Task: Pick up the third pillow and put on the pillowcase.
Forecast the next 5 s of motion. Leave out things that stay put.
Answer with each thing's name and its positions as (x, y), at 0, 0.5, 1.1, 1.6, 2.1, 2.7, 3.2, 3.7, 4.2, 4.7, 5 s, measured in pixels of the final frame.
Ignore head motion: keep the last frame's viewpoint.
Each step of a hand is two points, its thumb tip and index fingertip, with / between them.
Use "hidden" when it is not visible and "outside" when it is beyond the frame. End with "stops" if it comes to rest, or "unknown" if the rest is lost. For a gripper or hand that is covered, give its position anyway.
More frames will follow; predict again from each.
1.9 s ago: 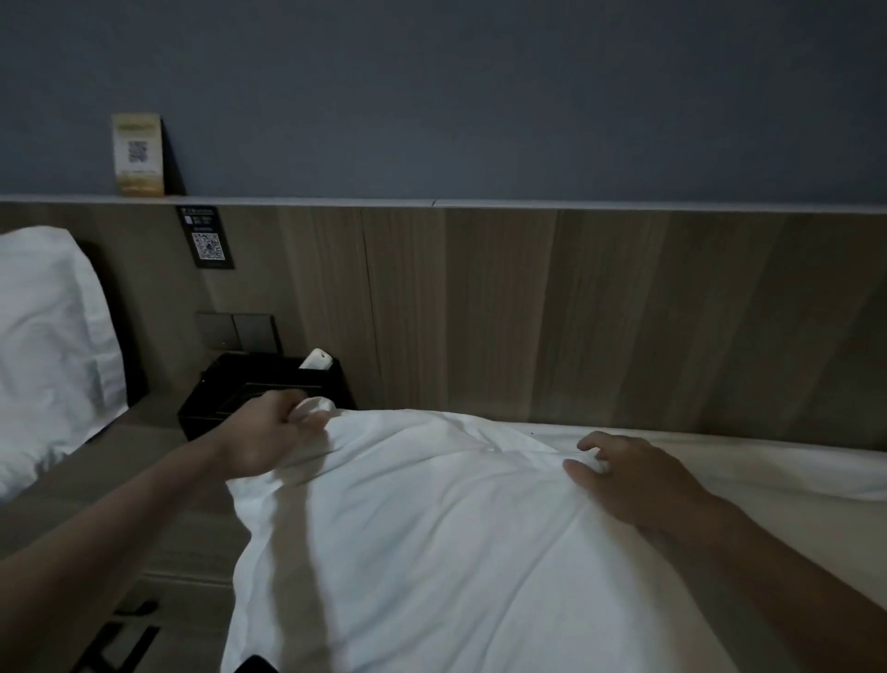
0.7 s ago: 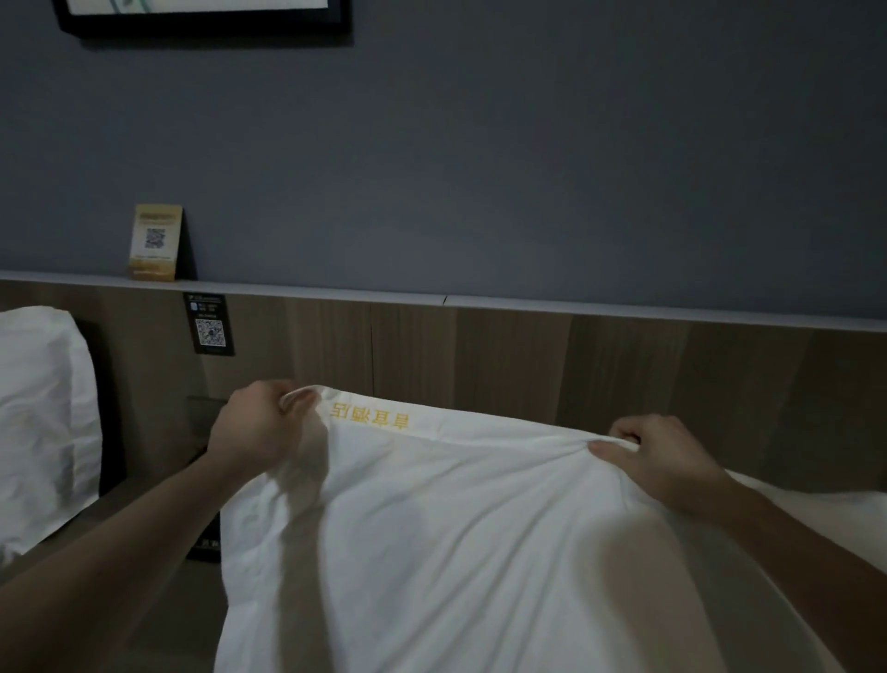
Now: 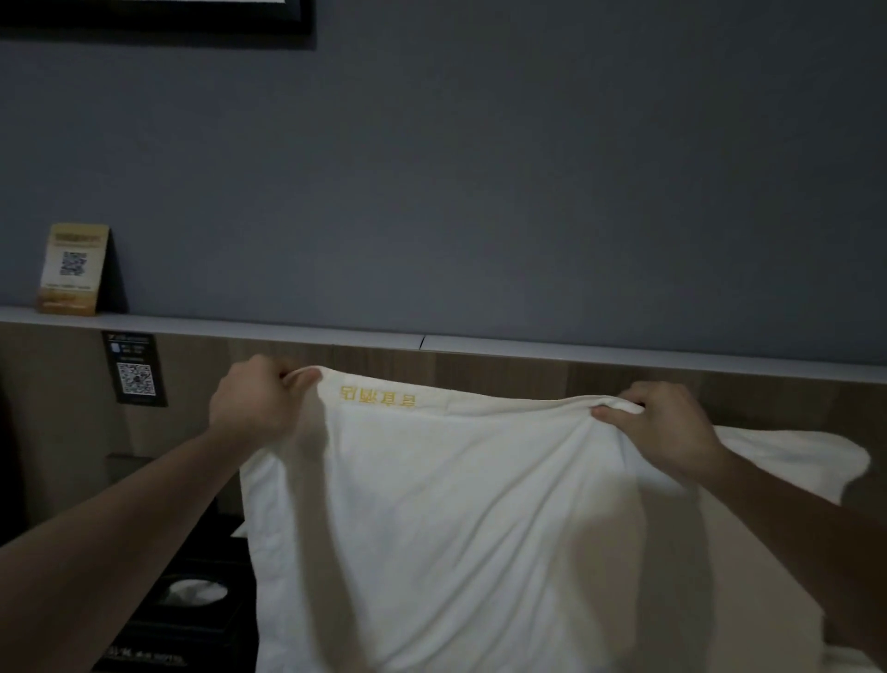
white pillow with gold lettering: (534, 548) (536, 549) (515, 556) (508, 544) (501, 547) (491, 543) (509, 549) stops
left hand: (320, 372)/(308, 397) (314, 379)/(312, 382) (357, 420)/(361, 388) (345, 399)/(353, 392) (341, 395)/(347, 394) (336, 409)/(341, 402) (379, 452)/(364, 414) (382, 486)/(366, 432) (378, 461)/(364, 412) outside outside
right hand: (593, 411)/(611, 423) (584, 402)/(594, 412) (691, 438)/(678, 436) (698, 404)/(701, 416) (700, 415)/(707, 428) (769, 418)/(766, 416) (656, 472)/(662, 441) (648, 478)/(660, 446) (602, 485)/(619, 445) outside outside

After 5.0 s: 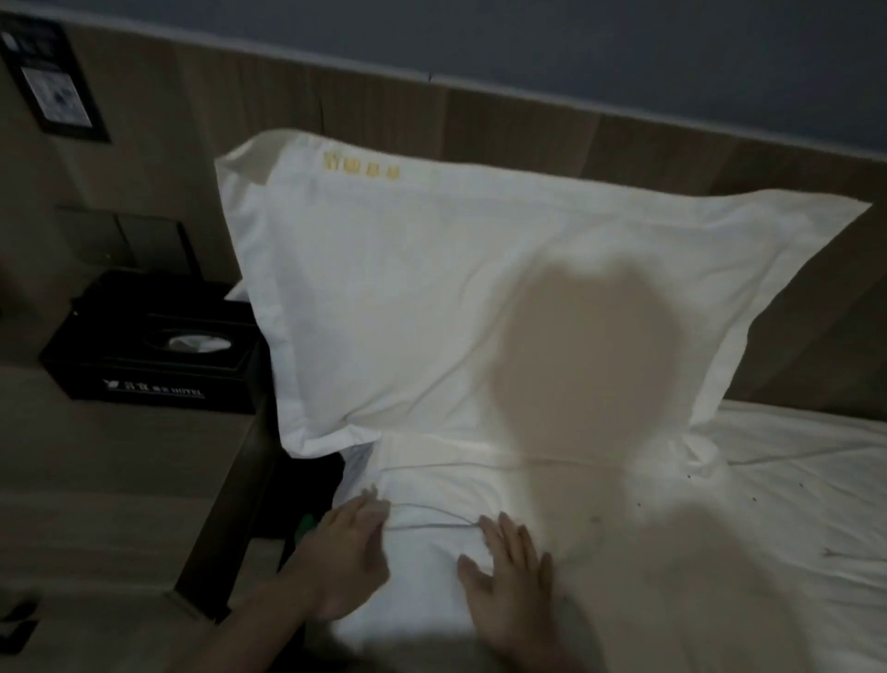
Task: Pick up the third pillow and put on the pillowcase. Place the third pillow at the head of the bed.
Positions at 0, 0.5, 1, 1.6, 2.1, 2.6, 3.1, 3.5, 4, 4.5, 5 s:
left hand: (393, 556)/(389, 493) (401, 568)/(393, 501) (207, 538)/(244, 499) unknown
right hand: (461, 549)/(480, 506) (470, 555)/(488, 515) (363, 527)/(387, 504) unknown

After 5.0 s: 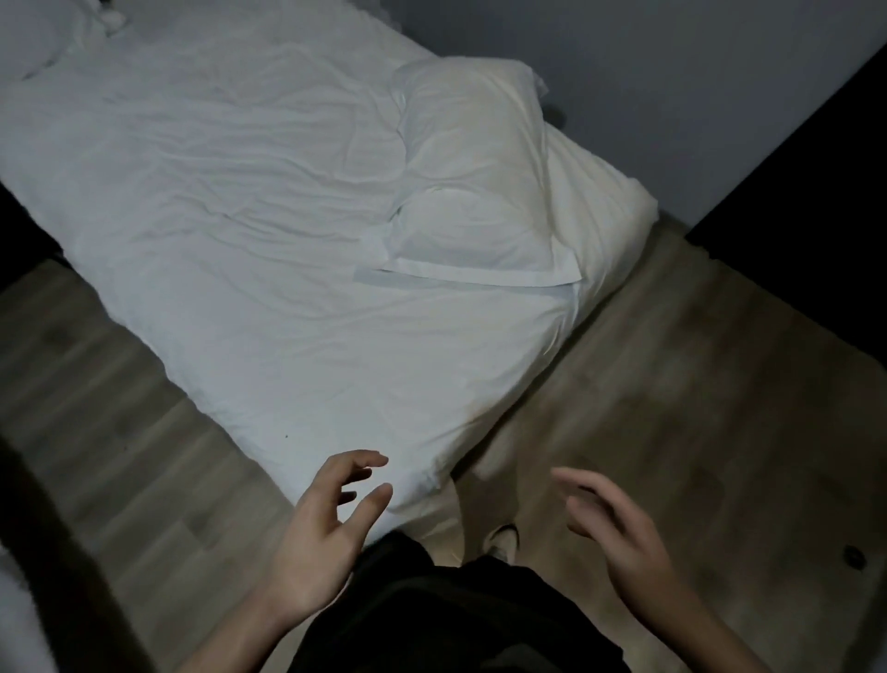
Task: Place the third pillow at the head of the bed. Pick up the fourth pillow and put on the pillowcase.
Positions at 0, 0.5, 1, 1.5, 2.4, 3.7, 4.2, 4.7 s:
white pillow with gold lettering: (474, 173) (474, 173) (474, 173) (474, 173) (474, 173) (474, 159) (497, 113) (508, 85)
left hand: (379, 486)/(384, 461) (439, 372)/(437, 354) (517, 220)/(514, 209) (612, 197)/(599, 191) (642, 155)/(632, 158) (507, 208)/(512, 239) (575, 155)/(589, 157) (615, 77)/(635, 82)
right hand: (565, 494)/(549, 471) (595, 340)/(574, 328) (636, 203)/(616, 201) (688, 91)/(656, 109) (651, 66)/(639, 74) (518, 125)/(526, 138) (487, 62)/(480, 64) (509, 33)/(486, 27)

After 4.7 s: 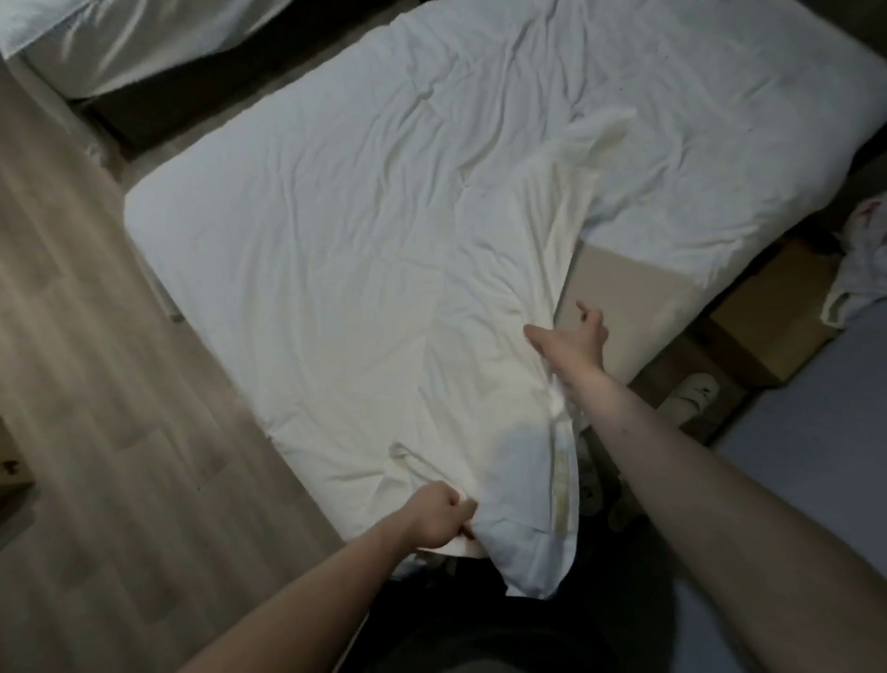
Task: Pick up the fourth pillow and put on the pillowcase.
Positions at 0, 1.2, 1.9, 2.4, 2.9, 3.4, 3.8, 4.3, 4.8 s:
white pillow with gold lettering: (506, 354) (646, 362) (674, 332) (694, 287) (719, 208) (743, 167) (726, 156) (747, 122) (752, 110)
left hand: (469, 503)/(452, 535) (602, 241)/(629, 177) (609, 228)/(642, 190) (672, 159)/(659, 162) (800, 64)/(786, 77) outside/(863, 4) outside outside outside
right hand: (526, 328)/(567, 309) (692, 293)/(688, 310) (775, 257)/(768, 266) (848, 183)/(850, 204) (886, 139)/outside outside outside outside outside

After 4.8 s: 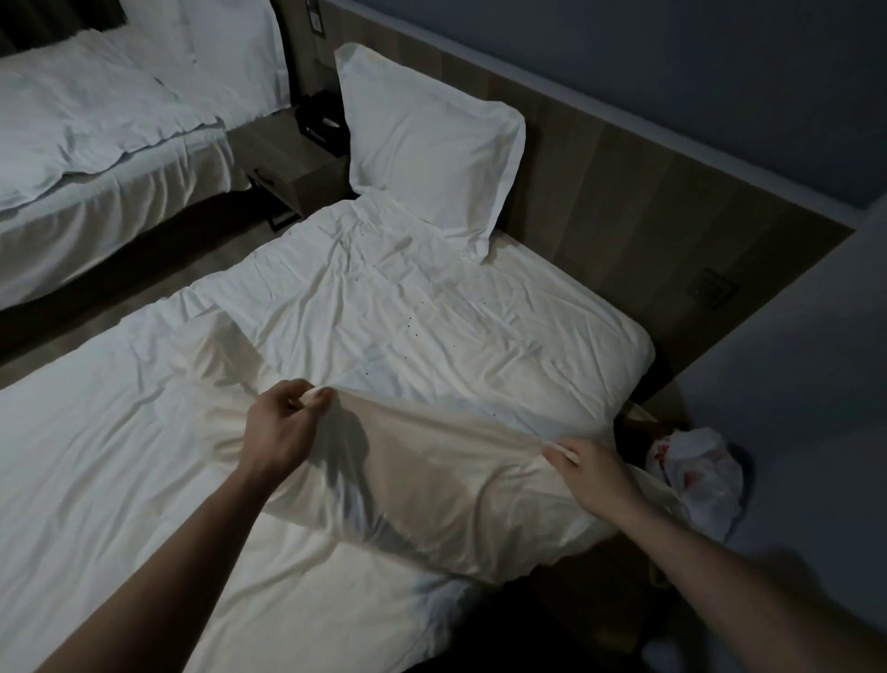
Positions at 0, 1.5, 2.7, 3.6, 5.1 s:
white pillow with gold lettering: (416, 472) (599, 285) (631, 267) (646, 264) (632, 266)
left hand: (328, 390)/(325, 410) (543, 185)/(534, 194) (609, 162)/(596, 165) (623, 158)/(617, 162) (592, 226)/(581, 190)
right hand: (543, 450)/(563, 472) (713, 248)/(710, 264) (741, 230)/(738, 245) (796, 255)/(790, 263) (681, 288)/(696, 258)

